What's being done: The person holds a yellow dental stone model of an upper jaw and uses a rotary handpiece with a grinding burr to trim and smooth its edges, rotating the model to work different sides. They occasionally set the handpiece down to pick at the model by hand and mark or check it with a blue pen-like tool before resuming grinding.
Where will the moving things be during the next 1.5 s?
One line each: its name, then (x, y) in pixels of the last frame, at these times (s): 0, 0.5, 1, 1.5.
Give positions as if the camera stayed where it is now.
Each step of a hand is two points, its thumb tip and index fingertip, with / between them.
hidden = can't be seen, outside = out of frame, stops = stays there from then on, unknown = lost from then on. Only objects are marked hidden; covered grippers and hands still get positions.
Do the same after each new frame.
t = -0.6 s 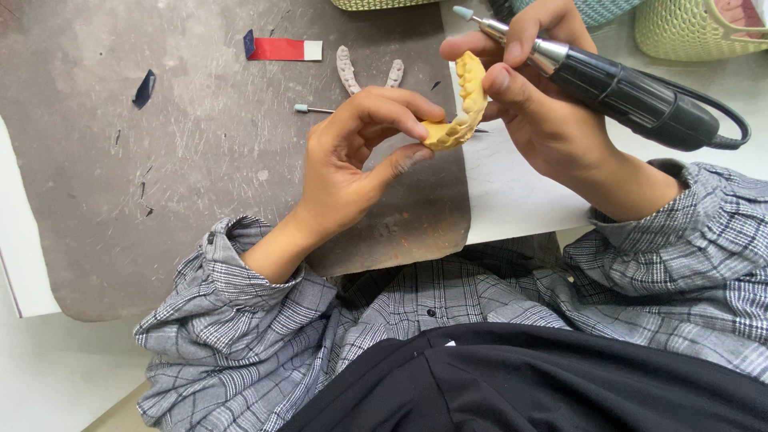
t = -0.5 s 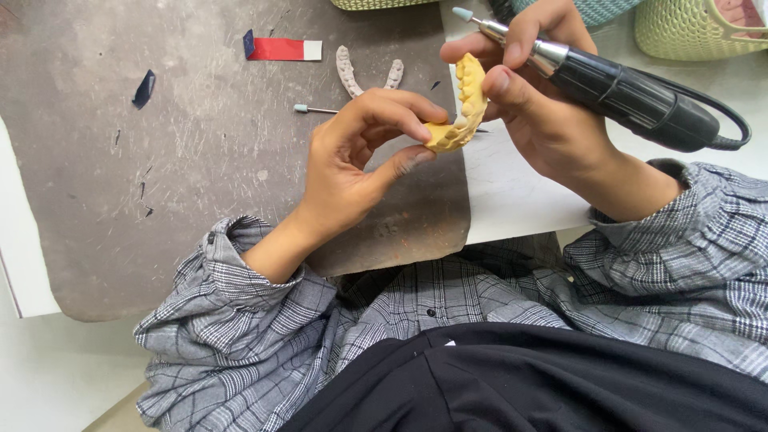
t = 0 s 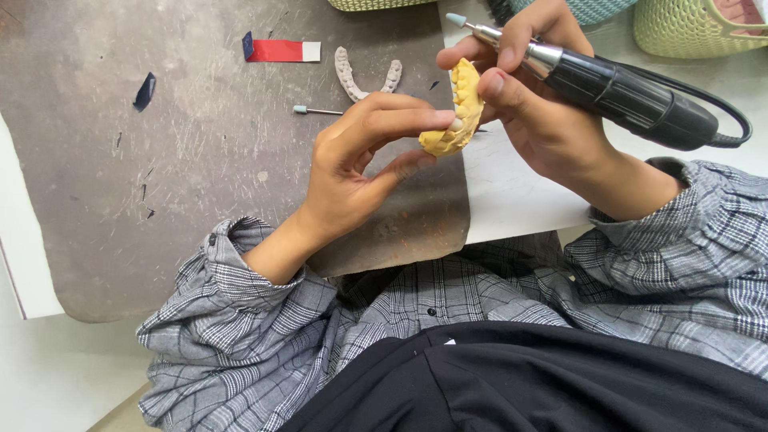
yellow dental stone model: (462, 118) (451, 114) (443, 113) (437, 113)
left hand: (432, 163)/(437, 120) (423, 158)/(429, 118) (406, 141)/(411, 111) (388, 121)/(397, 104)
right hand: (495, 78)/(510, 54) (482, 72)/(498, 56) (481, 79)/(499, 58) (476, 104)/(503, 57)

